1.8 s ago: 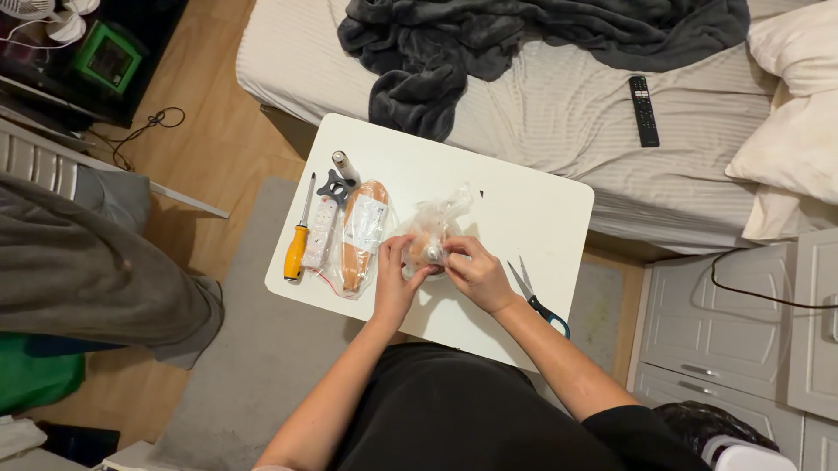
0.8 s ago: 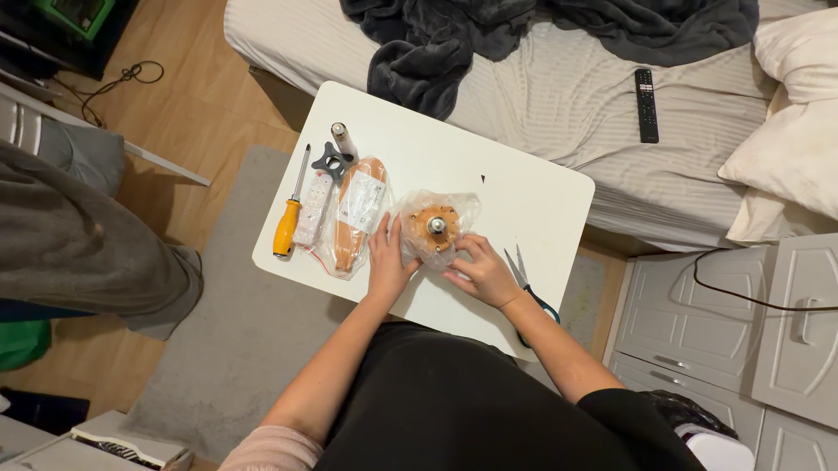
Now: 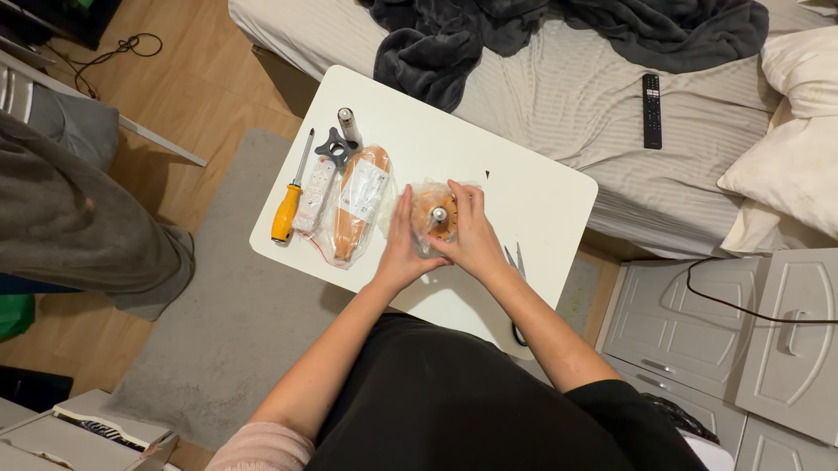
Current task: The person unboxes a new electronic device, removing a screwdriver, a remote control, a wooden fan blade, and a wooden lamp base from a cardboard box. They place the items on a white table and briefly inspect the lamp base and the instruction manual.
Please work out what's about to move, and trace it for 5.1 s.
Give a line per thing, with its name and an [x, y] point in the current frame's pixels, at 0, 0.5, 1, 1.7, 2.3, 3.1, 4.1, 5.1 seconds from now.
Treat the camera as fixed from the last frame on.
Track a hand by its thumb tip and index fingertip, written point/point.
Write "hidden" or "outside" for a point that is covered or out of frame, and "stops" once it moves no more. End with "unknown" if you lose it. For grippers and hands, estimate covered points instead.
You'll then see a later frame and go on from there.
wood-look lamp base with white dome: [436, 216] [440, 222] [452, 223] [467, 209] [493, 194] [479, 189] [445, 197] [451, 197]
clear crumpled plastic bag: [433, 222] [435, 220] [443, 230] [439, 239] [418, 254] [444, 300] stops
left hand: [450, 263]/[407, 192] [438, 253]/[418, 198] [445, 259]/[421, 199] [449, 259]/[412, 188] [395, 248]/[399, 233] [416, 224]/[400, 202] [375, 200]/[418, 194] [412, 231]/[390, 180]
right hand: [428, 241]/[452, 181] [425, 257]/[459, 178] [435, 250]/[464, 195] [492, 196]/[496, 189] [550, 170]/[512, 162] [534, 161]/[497, 151] [486, 171]/[475, 161] [497, 180]/[482, 141]

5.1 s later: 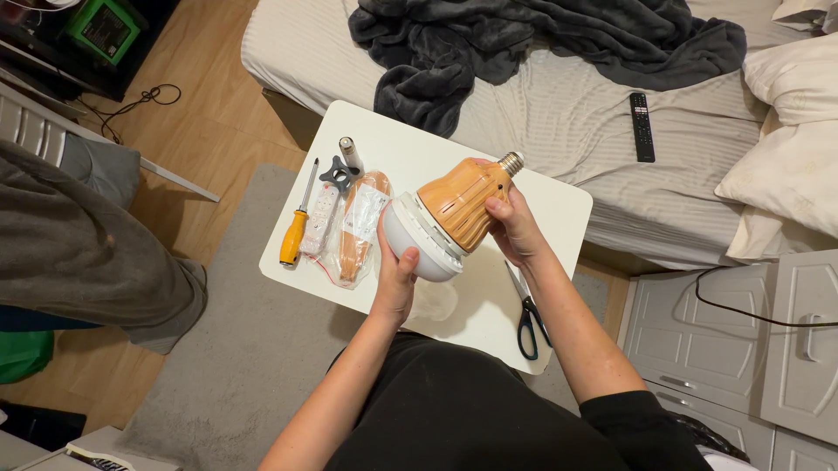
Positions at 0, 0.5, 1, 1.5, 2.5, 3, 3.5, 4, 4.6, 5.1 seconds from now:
wood-look lamp base with white dome: [446, 218] [454, 222] [464, 220] [481, 233] [449, 257] [448, 253] [444, 244] [444, 238] [451, 243] [459, 250]
left hand: [412, 252]/[391, 206] [466, 291]/[387, 210] [449, 277]/[400, 209] [437, 251]/[441, 229] [432, 266]/[430, 241] [420, 252]/[432, 232] [418, 241]/[429, 231] [416, 231]/[429, 226] [425, 241]/[433, 220] [429, 266]/[434, 219]
right hand: [491, 201]/[475, 165] [505, 207]/[485, 163] [518, 193]/[491, 172] [519, 190]/[485, 172] [487, 239]/[472, 220] [485, 256]/[473, 230] [480, 245]/[465, 225] [478, 241]/[464, 224] [484, 256]/[474, 221] [473, 290]/[491, 216]

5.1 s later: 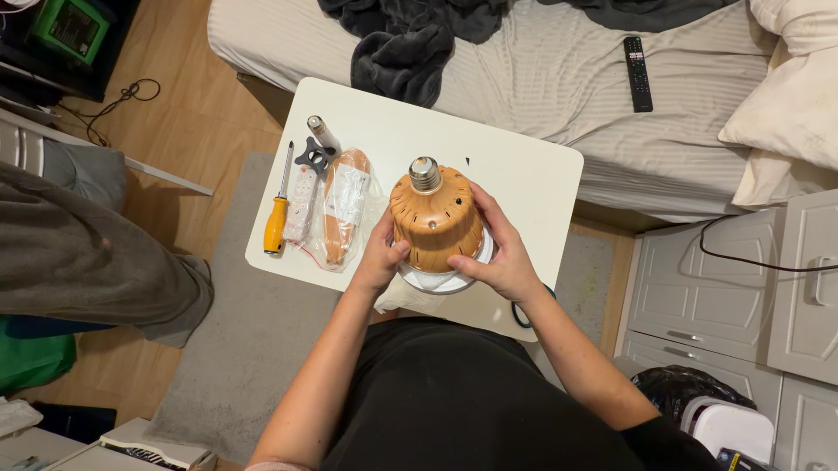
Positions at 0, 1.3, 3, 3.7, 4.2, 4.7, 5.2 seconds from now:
wood-look lamp base with white dome: [437, 224] [451, 223] [450, 219] [450, 219] [451, 219] [451, 219] [467, 201]
left hand: [407, 243]/[412, 195] [441, 247]/[422, 189] [441, 243]/[420, 188] stops
right hand: [451, 263]/[466, 185] [447, 254]/[470, 184] [447, 245]/[464, 185] [446, 245]/[464, 185] [447, 245]/[465, 186] [447, 243]/[465, 185] [497, 191]/[474, 183]

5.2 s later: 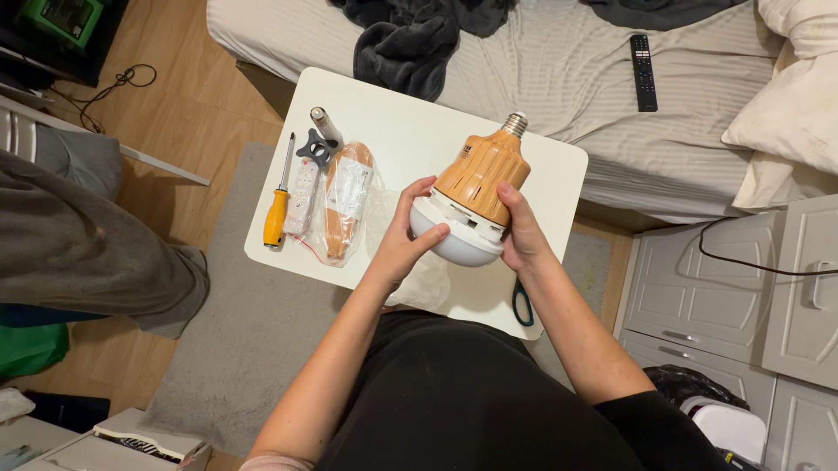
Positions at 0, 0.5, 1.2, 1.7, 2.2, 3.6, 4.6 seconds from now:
wood-look lamp base with white dome: [474, 195] [475, 193] [469, 190] [470, 192] [476, 182] [452, 190] [437, 199]
clear crumpled plastic bag: [422, 279] [422, 279] [422, 279] [422, 279] [422, 279] [436, 236] [438, 234]
left hand: [445, 232]/[432, 180] [446, 232]/[431, 179] [441, 223]/[427, 177] [437, 228]/[425, 179] [439, 239]/[416, 177] [416, 247]/[406, 211] [386, 245]/[384, 217]
right hand: [505, 185]/[480, 177] [505, 183]/[480, 175] [499, 178]/[474, 170] [513, 156]/[468, 163] [516, 163]/[482, 159] [441, 206]/[472, 163] [430, 231]/[460, 170]

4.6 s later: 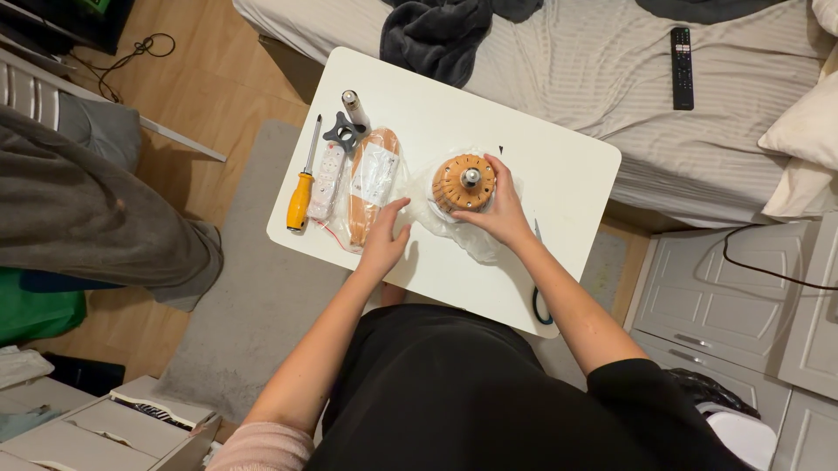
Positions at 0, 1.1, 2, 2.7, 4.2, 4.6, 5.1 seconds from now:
wood-look lamp base with white dome: [463, 184] [442, 183] stops
stack of wood-look fan blades: [371, 184] [371, 184] [372, 191] [383, 199] [381, 201] [399, 223] [401, 213]
red-striped zip bag with instruction sheet: [371, 187] [371, 187] [371, 194] [381, 207] [382, 202] [402, 235] [399, 245]
left hand: [407, 229]/[406, 200] [384, 244]/[364, 193] [389, 237]/[351, 203] [346, 216]/[350, 209] [357, 206]/[362, 197] [378, 224]/[363, 220] [412, 233]/[407, 223]
right hand: [453, 217]/[488, 156] [481, 228]/[510, 195] [407, 249]/[409, 236] [400, 220]/[397, 216] [446, 229]/[441, 224] [420, 224]/[422, 227] [412, 216]/[419, 224]

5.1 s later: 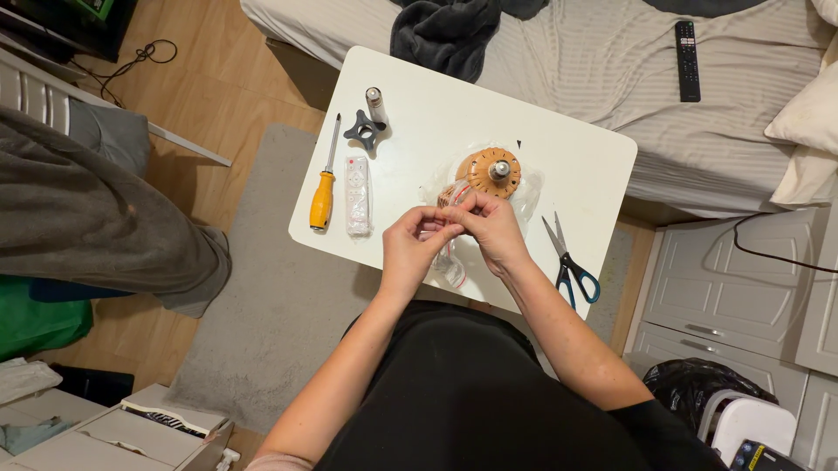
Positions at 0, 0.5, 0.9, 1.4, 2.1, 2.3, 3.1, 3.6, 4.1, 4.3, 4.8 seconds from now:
stack of wood-look fan blades: [449, 204] [445, 202] [428, 199] [441, 211] [460, 219] [452, 215] [465, 209] [477, 214] [497, 196] [507, 184] [439, 182]
red-striped zip bag with instruction sheet: [449, 235] [444, 232] [430, 205] [442, 212] [459, 224] [450, 225] [448, 225] [444, 246] [424, 242] [410, 241] [416, 238]
left hand: [456, 225]/[449, 215] [438, 212]/[439, 216] [403, 191]/[406, 194] [428, 203]/[427, 200] [454, 227]/[453, 221] [440, 215]/[436, 190] [452, 227]/[435, 193] [453, 233]/[451, 210] [424, 219]/[424, 210] [400, 212]/[402, 206] [393, 205]/[394, 197]
right hand: [452, 209]/[459, 217] [446, 210]/[449, 209] [469, 209]/[475, 212] [488, 212]/[480, 208] [462, 219]/[474, 208] [465, 221]/[470, 208] [498, 186]/[503, 177] [502, 190]/[506, 183] [562, 161]/[560, 148] [584, 162]/[575, 160] [507, 222]/[503, 215]

